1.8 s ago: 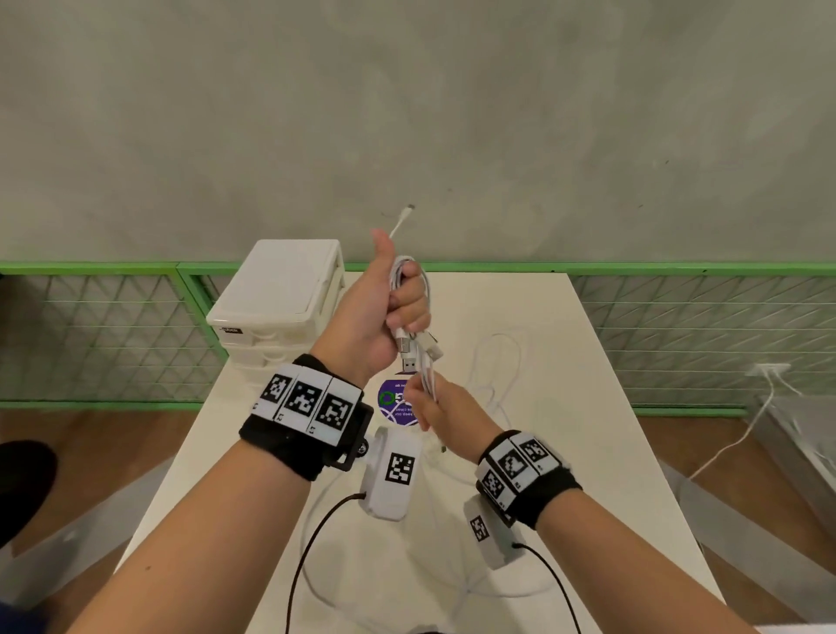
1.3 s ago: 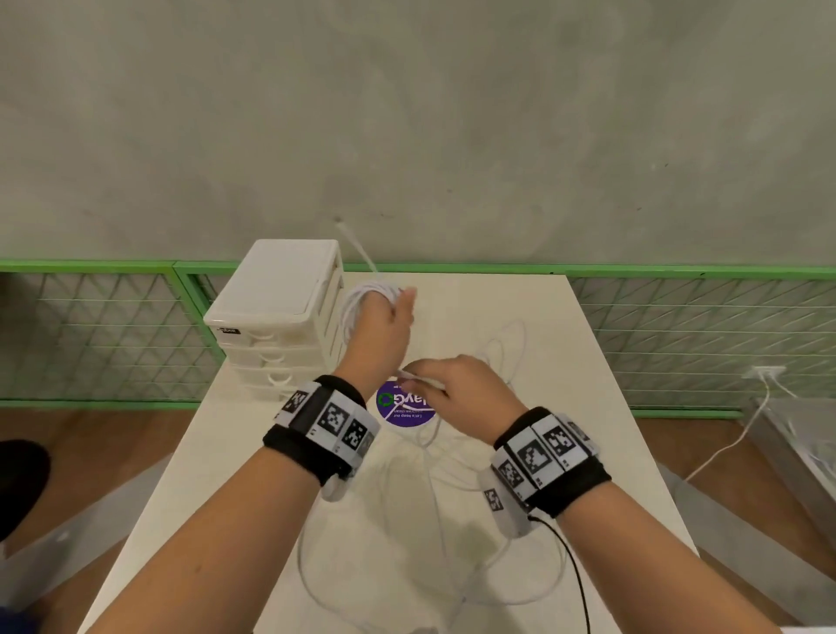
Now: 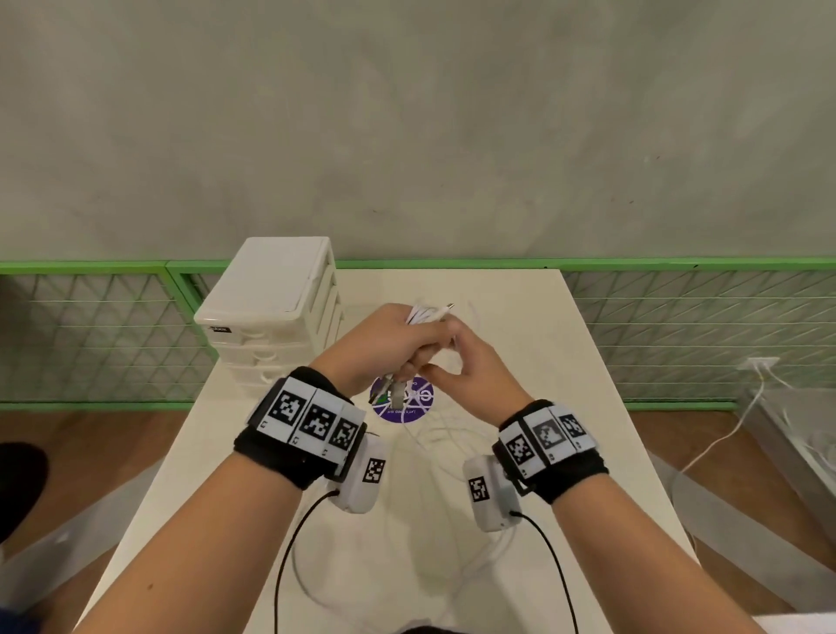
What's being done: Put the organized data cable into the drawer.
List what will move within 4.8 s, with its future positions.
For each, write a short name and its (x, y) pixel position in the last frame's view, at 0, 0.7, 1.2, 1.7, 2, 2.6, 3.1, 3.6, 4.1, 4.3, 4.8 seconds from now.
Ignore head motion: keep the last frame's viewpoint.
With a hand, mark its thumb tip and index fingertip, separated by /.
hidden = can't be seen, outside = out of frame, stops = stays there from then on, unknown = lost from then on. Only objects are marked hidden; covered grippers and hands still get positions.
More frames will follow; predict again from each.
bundle of white data cables: (421, 333) (374, 327) (416, 351) (430, 366) (427, 334) (395, 328) (371, 321) (280, 281) (391, 288) (407, 286) (325, 285)
left hand: (452, 328)/(433, 345) (418, 298)/(391, 318) (451, 357)/(418, 370) (457, 337)/(435, 369) (429, 268)/(428, 312) (438, 316)/(411, 357) (398, 300)/(379, 322) (283, 248)/(279, 271) (419, 266)/(404, 289) (436, 259)/(418, 287) (347, 258)/(343, 276)
right hand: (419, 365)/(420, 315) (413, 392)/(453, 290) (446, 329)/(412, 310) (409, 382)/(408, 373) (389, 402)/(377, 423) (427, 360)/(410, 357) (491, 363)/(463, 358) (594, 408)/(568, 396) (458, 323)/(458, 277) (413, 340)/(412, 341) (459, 356)/(475, 307)

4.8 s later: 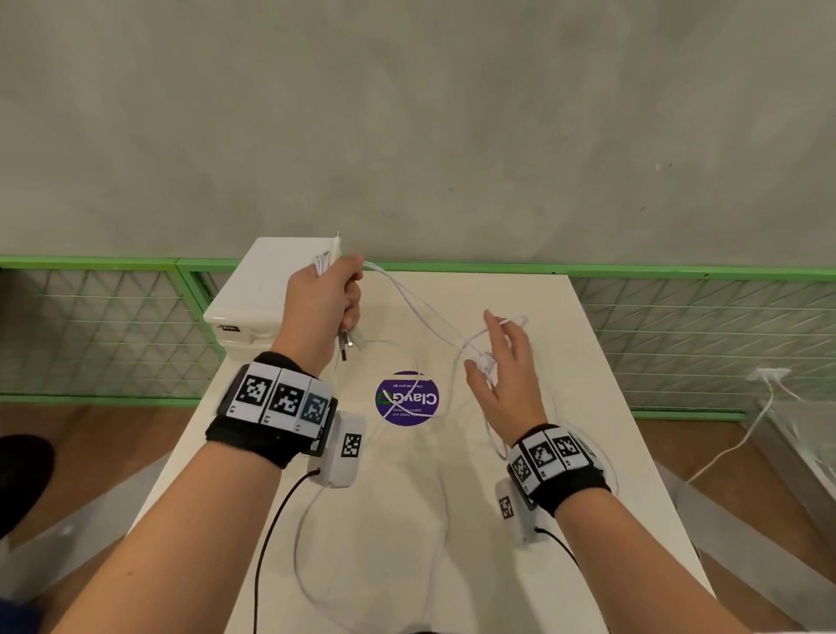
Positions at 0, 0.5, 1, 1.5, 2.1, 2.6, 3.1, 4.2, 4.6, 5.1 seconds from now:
bundle of white data cables: (336, 288) (358, 298) (318, 326) (372, 341) (389, 348) (397, 332) (369, 338) (383, 361) (285, 308) (345, 296)
left hand: (358, 260)/(353, 278) (380, 276)/(372, 297) (335, 306)/(331, 319) (394, 322)/(390, 347) (434, 346)/(412, 352) (425, 335)/(421, 347) (394, 312)/(398, 340) (403, 330)/(394, 355) (284, 271)/(286, 281) (371, 268)/(369, 304)
right hand: (468, 361)/(484, 313) (473, 365)/(468, 355) (526, 350)/(519, 348) (506, 306)/(483, 327) (502, 331)/(488, 347) (493, 347)/(489, 336) (510, 356)/(500, 355) (524, 340)/(500, 335) (503, 448)/(523, 479) (515, 398)/(520, 354)

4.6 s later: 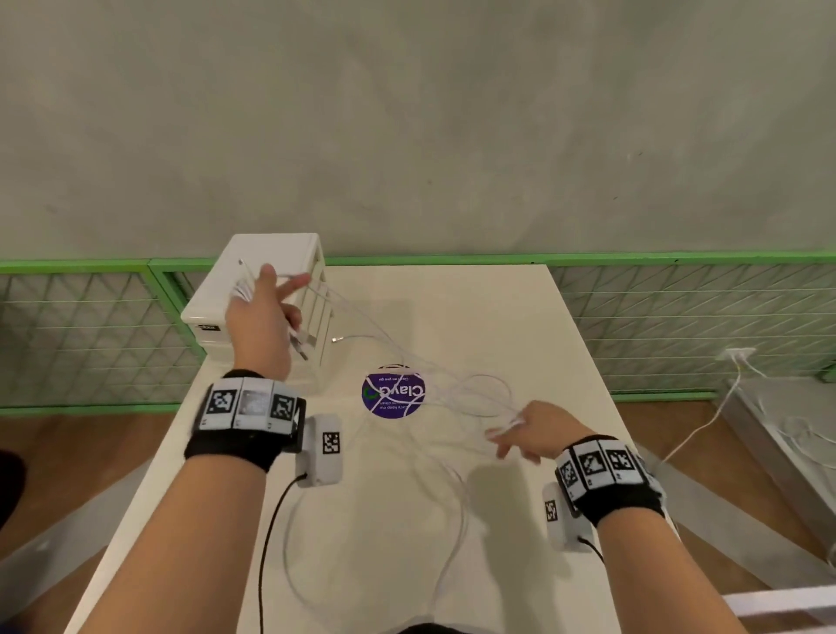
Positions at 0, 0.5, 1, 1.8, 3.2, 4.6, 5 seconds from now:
bundle of white data cables: (266, 303) (328, 289) (418, 357) (346, 275) (359, 276) (427, 319) (340, 231)
left hand: (264, 266)/(266, 277) (353, 260)/(353, 296) (458, 359)/(418, 369) (399, 287)/(370, 311) (403, 280)/(376, 305) (473, 320)/(435, 344) (307, 151)/(352, 183)
right hand: (489, 433)/(510, 462) (500, 384)/(503, 341) (461, 307)/(440, 303) (426, 360)/(408, 354) (458, 345)/(446, 326) (437, 281)/(430, 281) (419, 351)/(410, 373)

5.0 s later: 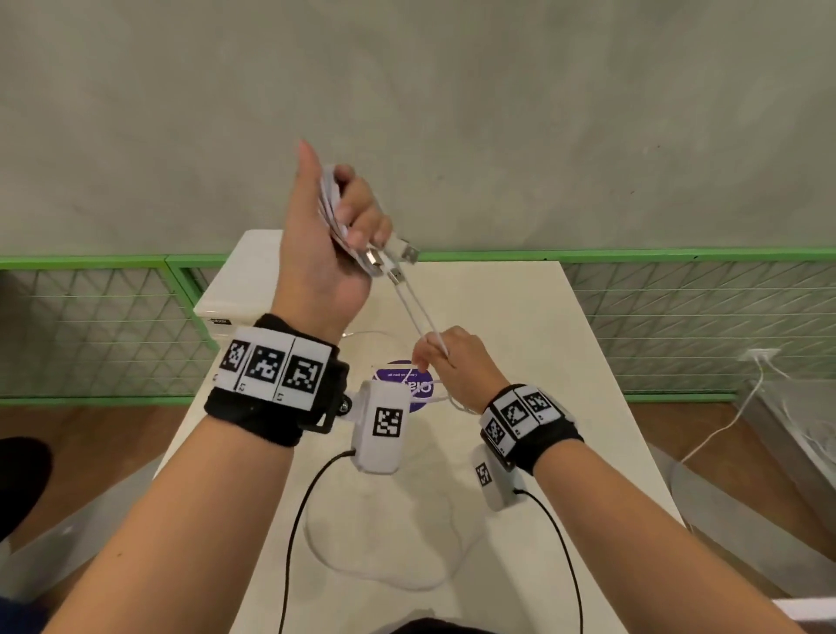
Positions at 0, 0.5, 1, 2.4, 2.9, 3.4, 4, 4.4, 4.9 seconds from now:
bundle of white data cables: (345, 225) (395, 308) (383, 291) (357, 296) (436, 369) (357, 251) (415, 332) (370, 273) (334, 273)
left hand: (311, 144)/(355, 176) (442, 306)/(409, 350) (433, 324)/(416, 315) (415, 318)/(385, 326) (466, 388)/(439, 391) (335, 187)/(344, 210) (458, 332)/(437, 354) (398, 282)/(392, 299) (359, 267)/(360, 286)
right hand: (425, 346)/(416, 368) (446, 333)/(439, 329) (469, 349)/(464, 319) (451, 356)/(439, 360) (502, 299)/(495, 309) (444, 383)/(437, 400) (474, 332)/(474, 339) (510, 328)/(497, 342) (517, 324)/(511, 311)

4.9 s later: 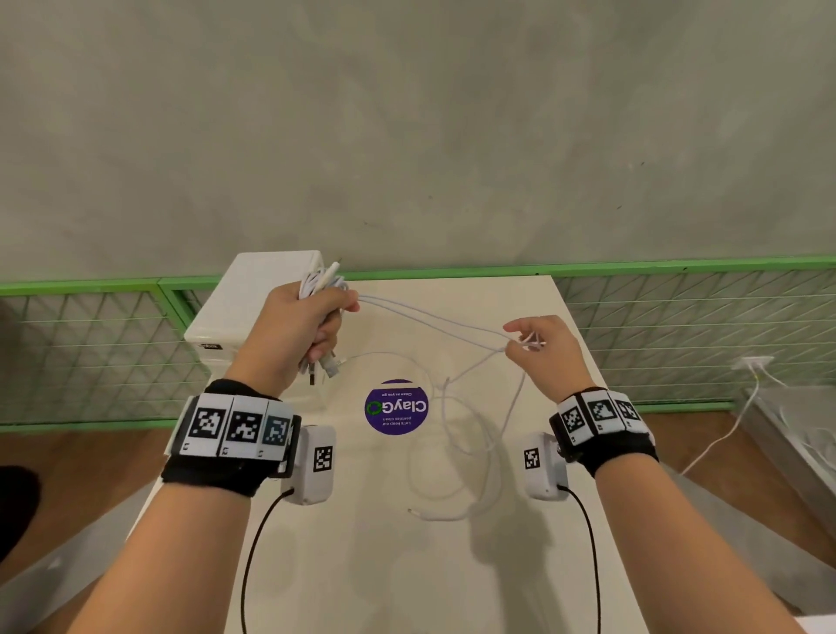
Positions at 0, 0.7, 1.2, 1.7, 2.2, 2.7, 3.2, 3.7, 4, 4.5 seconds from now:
bundle of white data cables: (324, 298) (352, 337) (336, 333) (215, 293) (376, 312) (341, 369) (253, 310) (337, 308) (354, 311) (367, 364)
left hand: (348, 293)/(350, 312) (383, 339)/(375, 353) (364, 333)/(360, 349) (255, 284)/(245, 294) (406, 316)/(393, 324) (374, 409)/(339, 382) (283, 294)/(262, 307) (370, 300)/(350, 310) (385, 301)/(371, 309) (399, 350)/(395, 374)
right hand: (509, 344)/(502, 331) (514, 314)/(504, 302) (522, 358)/(516, 358) (542, 387)/(538, 400) (391, 368)/(394, 331) (492, 360)/(491, 364) (545, 381)/(545, 383) (528, 344)/(524, 327) (429, 380)/(425, 376) (441, 374)/(441, 379)

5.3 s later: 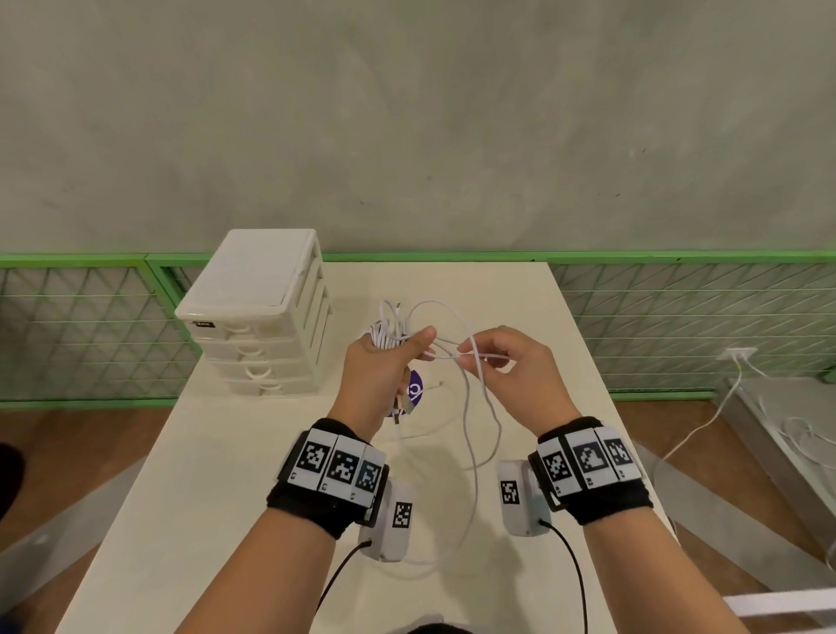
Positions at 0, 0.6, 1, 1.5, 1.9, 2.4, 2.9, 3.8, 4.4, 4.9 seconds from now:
bundle of white data cables: (389, 342) (416, 341) (410, 342) (392, 338) (388, 341) (400, 342) (361, 326) (329, 346) (405, 346) (291, 242)
left hand: (430, 327)/(427, 352) (450, 336)/(455, 349) (438, 327)/(446, 328) (424, 326)/(426, 322) (417, 327)/(413, 320) (433, 338)/(435, 336) (399, 316)/(399, 316) (356, 326)/(335, 344) (423, 323)/(392, 345) (295, 198)/(303, 236)
right hand: (461, 359)/(459, 352) (462, 353)/(458, 318) (470, 349)/(462, 344) (490, 375)/(478, 353) (462, 358)/(449, 359) (441, 370)/(442, 350) (466, 443)/(464, 445) (479, 392)/(501, 358) (408, 303)/(397, 301) (401, 377)/(389, 379)

